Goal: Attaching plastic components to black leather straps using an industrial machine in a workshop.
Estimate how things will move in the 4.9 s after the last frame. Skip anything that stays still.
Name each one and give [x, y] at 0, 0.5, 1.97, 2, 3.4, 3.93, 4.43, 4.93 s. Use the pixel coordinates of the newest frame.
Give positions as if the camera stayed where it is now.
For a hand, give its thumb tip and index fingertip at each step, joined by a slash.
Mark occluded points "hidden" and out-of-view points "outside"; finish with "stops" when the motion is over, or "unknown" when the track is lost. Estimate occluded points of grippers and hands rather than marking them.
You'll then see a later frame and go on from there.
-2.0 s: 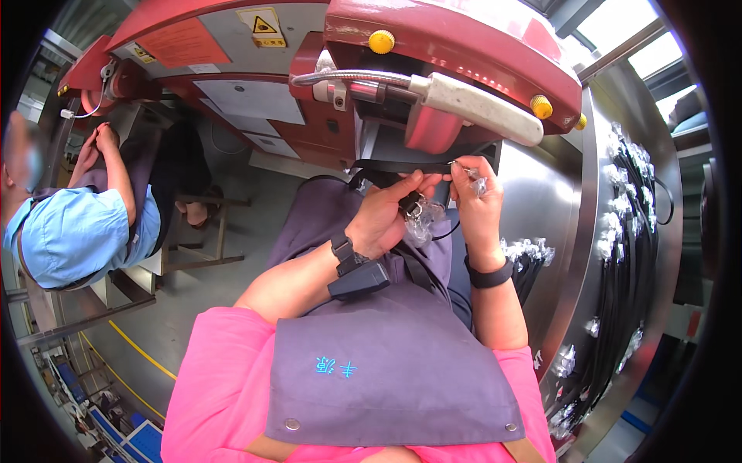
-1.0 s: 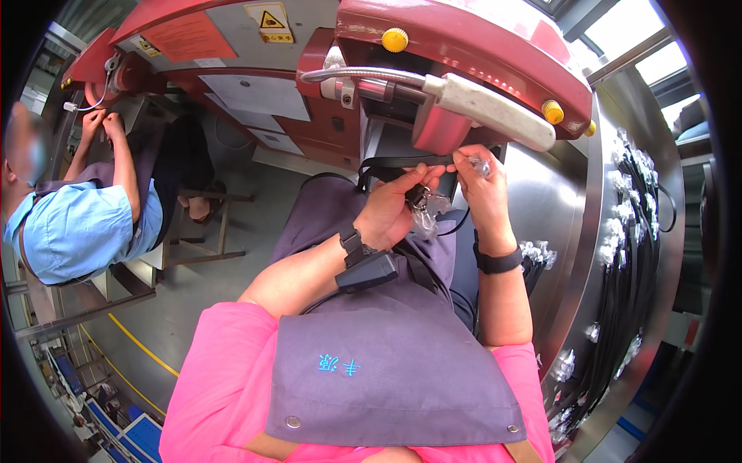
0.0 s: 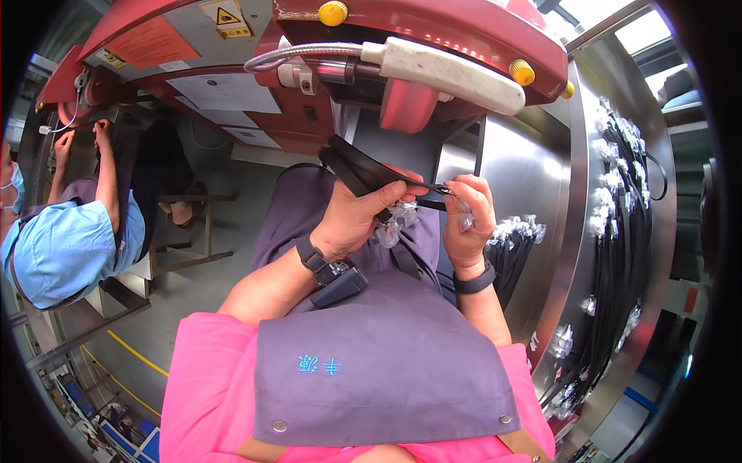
bunch of black leather straps with plastic-wrapped clasps: [385, 194] [387, 182] [386, 171] [386, 171] [380, 189] [386, 180] [389, 174] [393, 174]
left hand: [404, 184]/[410, 172] [390, 155]/[401, 155] [388, 145]/[398, 147] [388, 145]/[399, 147] [392, 173]/[398, 166] [393, 153]/[404, 156] [392, 146]/[401, 150] [397, 144]/[406, 146]
right hand: [441, 192]/[449, 183] [432, 154]/[436, 151] [427, 134]/[429, 133] [427, 134]/[430, 132] [430, 187]/[428, 176] [434, 148]/[431, 147] [431, 135]/[429, 135] [434, 134]/[433, 132]

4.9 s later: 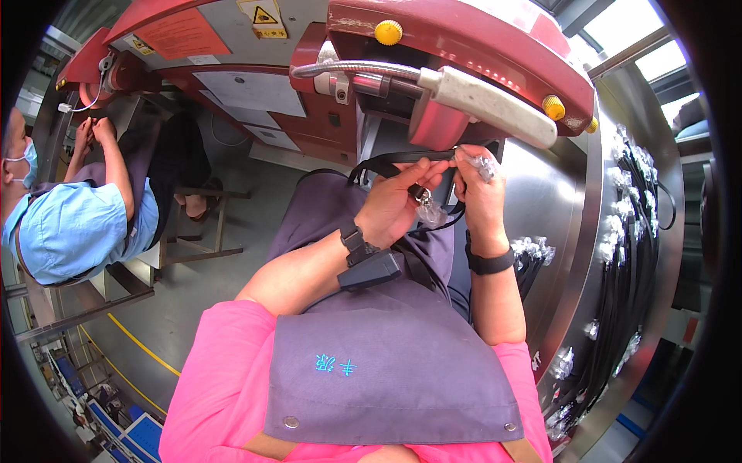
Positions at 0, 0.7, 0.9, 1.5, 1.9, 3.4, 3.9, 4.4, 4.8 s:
bunch of black leather straps with plastic-wrapped clasps: [416, 189] [414, 190] [414, 189] [425, 189] [406, 204] [415, 191] [419, 192] [413, 188] [422, 188]
left hand: [423, 160]/[431, 163] [420, 162]/[432, 164] [419, 160]/[430, 164] [429, 159]/[442, 162] [421, 184]/[429, 184] [420, 161]/[431, 163] [427, 164]/[435, 167] [418, 160]/[428, 163] [428, 159]/[437, 161]
right hand: [459, 153]/[457, 151] [459, 157]/[457, 154] [458, 154]/[455, 152] [469, 154]/[467, 151] [449, 209]/[446, 191] [453, 150]/[453, 151] [461, 162]/[462, 159] [453, 150]/[453, 151] [462, 153]/[462, 152]

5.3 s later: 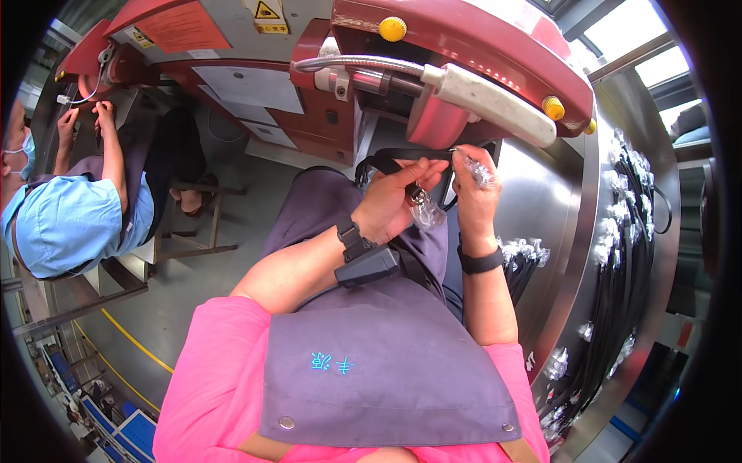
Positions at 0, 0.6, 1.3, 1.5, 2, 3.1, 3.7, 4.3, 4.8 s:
bunch of black leather straps with plastic-wrapped clasps: [414, 189] [422, 193] [413, 214] [404, 220] [394, 206] [409, 188] [414, 185] [407, 198] [406, 188]
left hand: [420, 159]/[430, 161] [432, 163]/[440, 165] [425, 194]/[439, 200] [419, 201]/[431, 197] [407, 186]/[417, 174] [415, 160]/[429, 162] [419, 158]/[432, 159] [420, 172]/[429, 166] [413, 160]/[424, 166]
right hand: [455, 155]/[456, 153] [469, 164]/[471, 161] [473, 185]/[482, 203] [511, 180]/[514, 183] [429, 206]/[430, 208] [456, 151]/[451, 152] [459, 147]/[454, 147] [460, 174]/[459, 167] [454, 154]/[451, 151]

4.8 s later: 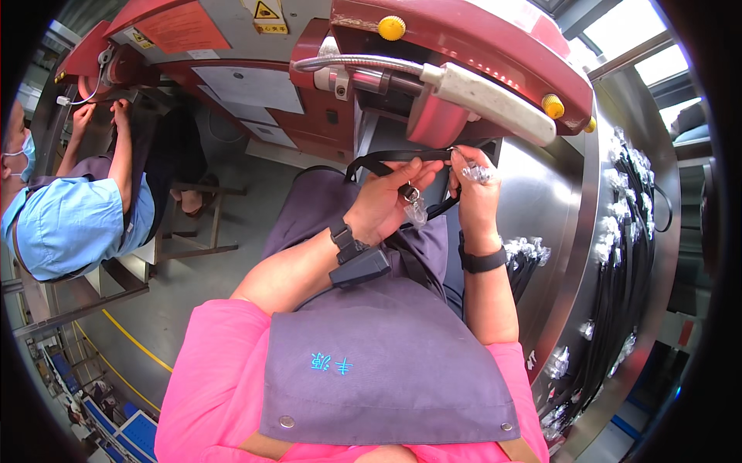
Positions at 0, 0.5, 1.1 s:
bunch of black leather straps with plastic-wrapped clasps: [407, 188] [417, 185] [405, 204]
left hand: [414, 159]/[424, 165] [423, 156]/[436, 160] [421, 187]/[432, 190]
right hand: [454, 153]/[451, 150] [463, 151]/[461, 149] [437, 217]/[434, 203]

